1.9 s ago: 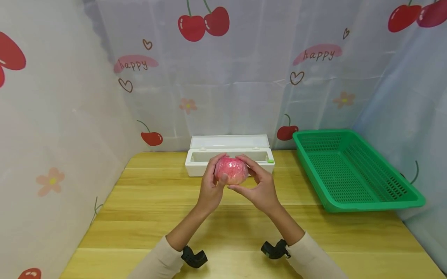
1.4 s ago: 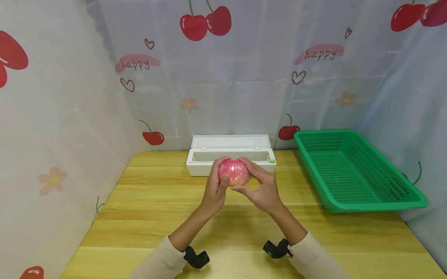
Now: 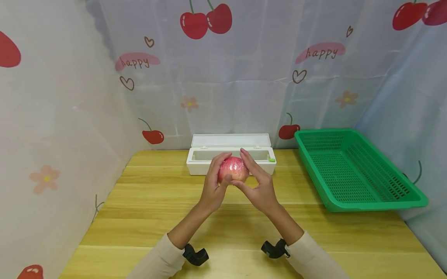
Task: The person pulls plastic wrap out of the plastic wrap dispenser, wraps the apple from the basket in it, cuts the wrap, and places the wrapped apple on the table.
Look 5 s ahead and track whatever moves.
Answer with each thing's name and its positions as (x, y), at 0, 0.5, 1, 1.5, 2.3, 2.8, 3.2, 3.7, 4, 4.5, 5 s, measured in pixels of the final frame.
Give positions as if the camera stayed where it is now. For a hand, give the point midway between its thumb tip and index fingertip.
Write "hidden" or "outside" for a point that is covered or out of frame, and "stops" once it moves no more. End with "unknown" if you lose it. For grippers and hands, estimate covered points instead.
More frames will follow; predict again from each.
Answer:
left hand: (235, 163) (235, 164) (234, 161) (236, 163) (228, 158) (228, 160) (225, 157) stops

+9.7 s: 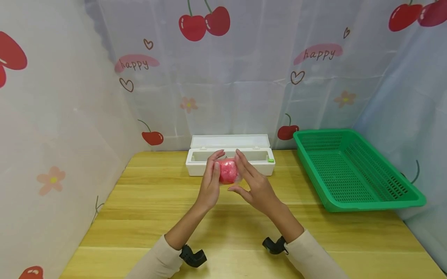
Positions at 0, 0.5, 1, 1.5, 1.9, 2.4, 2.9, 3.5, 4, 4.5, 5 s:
left hand: (224, 157) (223, 157) (224, 158) (226, 157) (226, 157) (233, 162) (232, 162) (226, 158) stops
right hand: (235, 173) (234, 173) (233, 173) (234, 176) (240, 165) (241, 167) (240, 167) (241, 163) stops

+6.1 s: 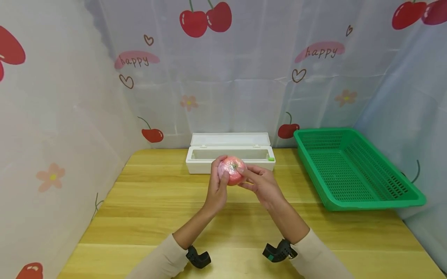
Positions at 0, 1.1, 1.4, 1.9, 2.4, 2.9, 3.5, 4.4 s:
red apple in plastic wrap: (233, 170) (235, 170) (235, 169) (236, 170) (237, 169) (237, 168) (237, 170) (238, 178)
left hand: (229, 163) (231, 159) (232, 159) (232, 159) (231, 160) (231, 160) (231, 162) (233, 177)
right hand: (241, 167) (243, 163) (242, 159) (243, 162) (244, 160) (244, 161) (244, 170) (244, 178)

